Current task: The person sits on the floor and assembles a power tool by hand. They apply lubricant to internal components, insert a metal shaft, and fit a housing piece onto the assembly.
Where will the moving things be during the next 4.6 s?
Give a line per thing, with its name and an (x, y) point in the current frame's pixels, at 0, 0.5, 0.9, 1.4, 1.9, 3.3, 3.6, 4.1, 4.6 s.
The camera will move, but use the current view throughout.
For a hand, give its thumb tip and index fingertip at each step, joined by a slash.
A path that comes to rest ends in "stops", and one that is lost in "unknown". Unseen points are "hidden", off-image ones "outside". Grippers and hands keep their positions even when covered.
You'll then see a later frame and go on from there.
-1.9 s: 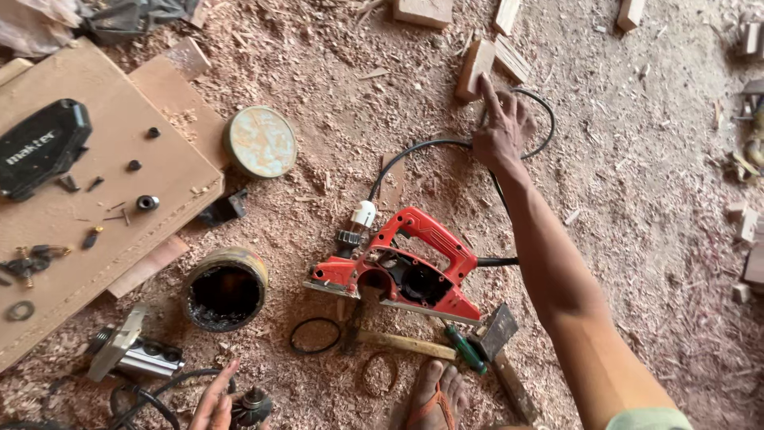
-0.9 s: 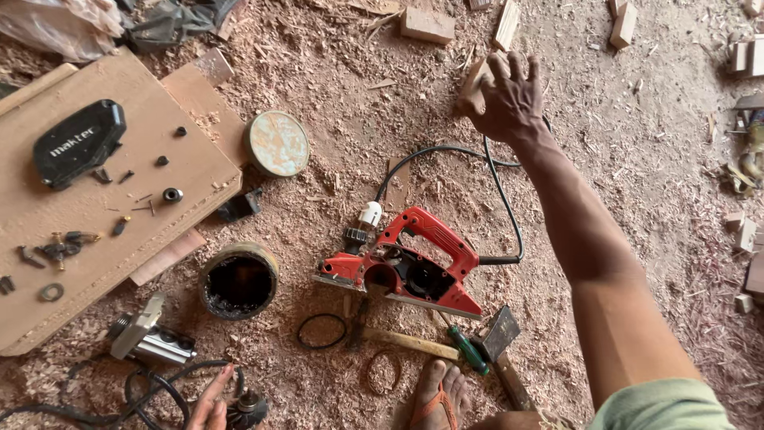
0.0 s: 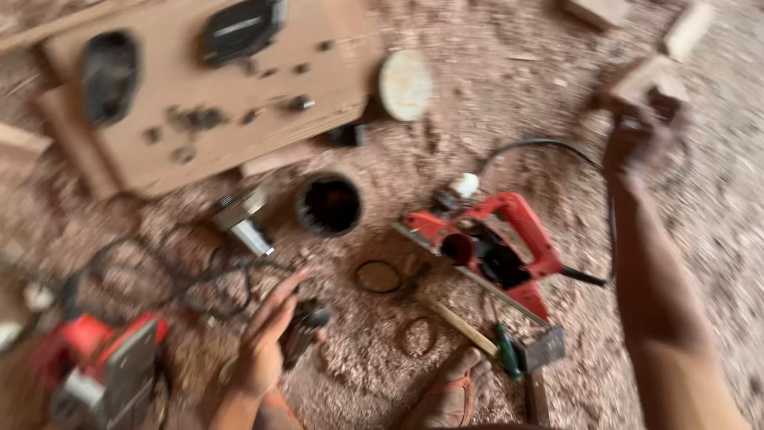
motor armature with fan and shaft: (303, 328) (278, 356) (289, 386) (244, 394) (124, 407) (81, 406) (72, 412) (78, 404) (129, 387)
small metal washer: (183, 154) (183, 154) (183, 154) (191, 144) hidden (175, 319) (171, 326) (182, 323) (187, 323)
left hand: (283, 305)/(304, 279) (258, 324)/(298, 325) (263, 362)/(306, 354) (206, 379)/(259, 355) (162, 405)/(142, 344) (138, 379)/(85, 362) (132, 379)/(88, 371) (129, 376)/(92, 366) (172, 368)/(131, 343)
right hand: (603, 96)/(621, 88) (470, 101)/(474, 73) (260, 112)/(246, 96) (175, 151)/(166, 152) (104, 311)/(83, 294) (158, 368)/(124, 359) (151, 362)/(117, 383) (175, 339)/(141, 330) (176, 358)/(151, 361)

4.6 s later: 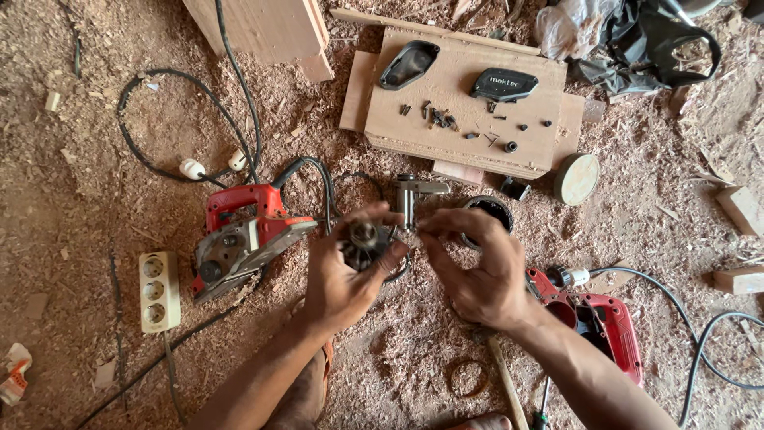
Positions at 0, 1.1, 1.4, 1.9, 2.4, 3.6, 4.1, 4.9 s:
motor armature with fan and shaft: (364, 242) (383, 271) (379, 267) (384, 275) (394, 285) (412, 256) (445, 258) (450, 264)
small metal washer: (413, 228) (387, 271) (380, 264) (388, 275) (394, 277) hidden hidden hidden
left hand: (397, 248)/(388, 215) (411, 275)/(412, 240) (411, 276)/(415, 235) (376, 285)/(410, 248) (379, 271)/(422, 266) (399, 252)/(418, 218) (445, 284)/(456, 219) (439, 243)/(479, 244)
right hand: (426, 236)/(437, 221) (422, 290)/(418, 294) (415, 278)/(414, 267) (410, 288)/(401, 274) (387, 317)/(393, 282) (412, 282)/(423, 258) (452, 280)/(463, 250) (440, 296)/(466, 264)

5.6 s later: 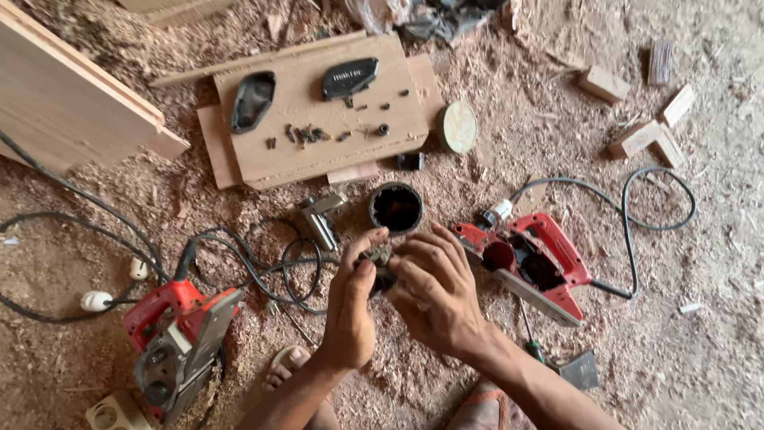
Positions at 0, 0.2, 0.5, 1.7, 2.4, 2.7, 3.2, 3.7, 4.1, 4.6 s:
motor armature with fan and shaft: (380, 268) (380, 266) (383, 273) (385, 282) (357, 280) (239, 191) (220, 174) (226, 186) (192, 275) (323, 299)
left hand: (359, 268)/(383, 237) (365, 269)/(386, 235) (370, 269)/(392, 239) (362, 268)/(399, 256) (346, 262)/(381, 255) (276, 183)/(249, 180) (256, 175)/(241, 181) (253, 185)/(243, 182) (225, 250)/(229, 239) (354, 309)/(353, 278)
right hand: (386, 290)/(390, 263) (384, 296)/(395, 263) (381, 298)/(393, 268) (390, 314)/(411, 275) (455, 226)/(457, 207) (420, 165)/(416, 140) (422, 166)/(418, 140) (436, 162)/(420, 146) (491, 342)/(476, 338) (522, 340)/(535, 331)

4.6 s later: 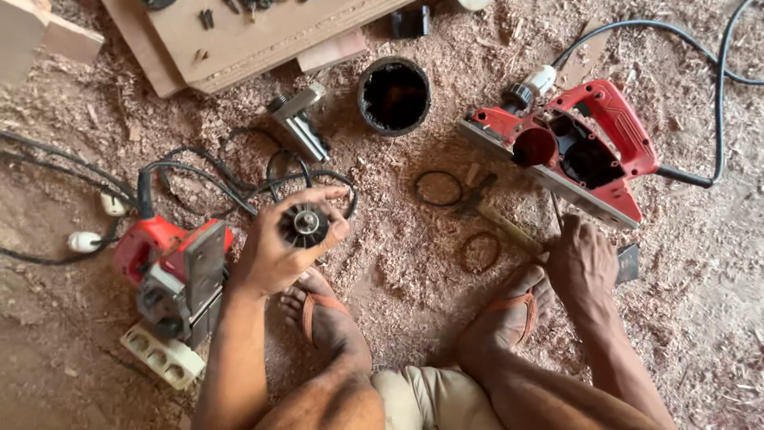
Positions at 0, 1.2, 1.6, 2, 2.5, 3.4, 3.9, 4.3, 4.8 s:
motor armature with fan and shaft: (304, 225) (270, 230) (305, 236) (309, 247) (317, 250) (304, 255) (303, 256) (313, 254) (305, 257)
long thin metal nail: hidden (337, 239) (317, 252) (312, 261) (301, 273) (311, 272) (304, 278) (318, 273) (314, 267)
left hand: (342, 233)/(339, 196) (315, 246)/(297, 202) (333, 275)/(336, 212) (341, 274)/(341, 223) (348, 282)/(340, 235) (340, 289)/(329, 243) (344, 291)/(328, 244) (351, 284)/(331, 241) (350, 287)/(334, 248)
right hand: (549, 238)/(565, 226) (377, 252)/(361, 257) (356, 248)/(360, 246) (359, 254)/(359, 251) (344, 268)/(345, 260) (351, 267)/(354, 259) (345, 270)/(349, 261) (349, 281)/(352, 270) (347, 266)/(358, 268)

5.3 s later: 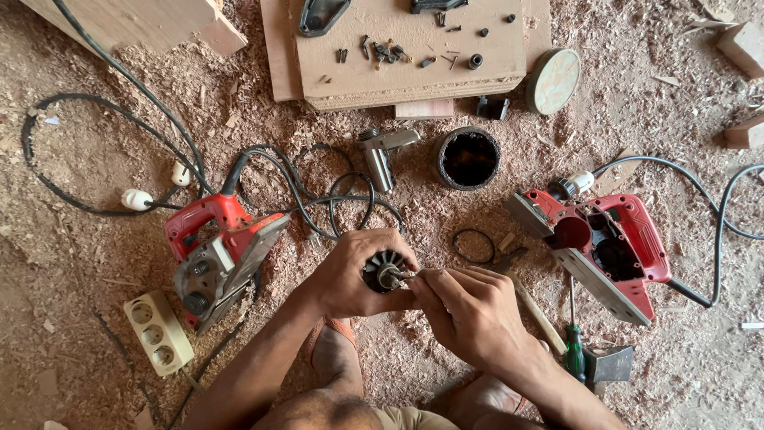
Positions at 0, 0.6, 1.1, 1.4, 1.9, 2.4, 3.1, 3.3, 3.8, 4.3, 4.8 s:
motor armature with fan and shaft: (386, 272) (389, 260) (393, 261) (394, 262) (395, 257) (400, 259) (445, 240) (449, 245) (469, 250) (492, 255) (518, 261)
long thin metal nail: (405, 276) (416, 267) (411, 275) (412, 277) (412, 273) (415, 272) (434, 306) stops
left hand: (421, 299)/(412, 273) (427, 281)/(411, 256) (430, 285)/(415, 252) (425, 279)/(412, 255) (430, 280)/(416, 258) (433, 286)/(420, 257) (412, 218)/(437, 189) (406, 225)/(407, 175) unknown
right hand: (416, 287)/(422, 283) (431, 278)/(430, 291) (417, 286)/(423, 287) (415, 288)/(414, 280) (425, 288)/(424, 281) (442, 289)/(437, 297) (443, 272)/(440, 245) (452, 274)/(445, 250) (449, 283)/(444, 253) (444, 288)/(438, 262) (516, 288)/(543, 258)

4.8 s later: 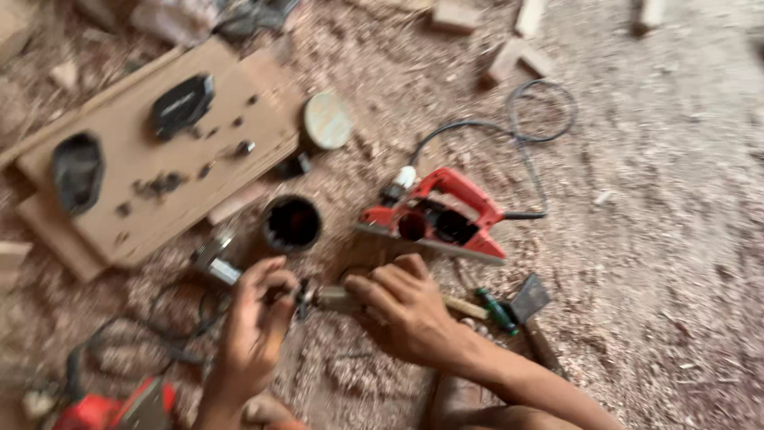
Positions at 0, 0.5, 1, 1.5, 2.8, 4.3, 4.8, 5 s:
motor armature with fan and shaft: (334, 299) (343, 310) (331, 312) (332, 322) (346, 295) (324, 301) (329, 312) (326, 317)
left hand: (288, 301)/(278, 263) (335, 330)/(319, 267) (357, 315)/(346, 270) (359, 327)/(353, 283) (359, 303)/(344, 264) (344, 305)/(347, 284) (341, 325)/(336, 297) (308, 336)/(311, 295)
right hand: (349, 320)/(349, 283) (337, 331)/(349, 301) (340, 324)/(336, 292) (345, 342)/(342, 294) (333, 318)/(326, 277) (328, 309)/(331, 288) (327, 319)/(318, 276) (325, 326)/(312, 293)

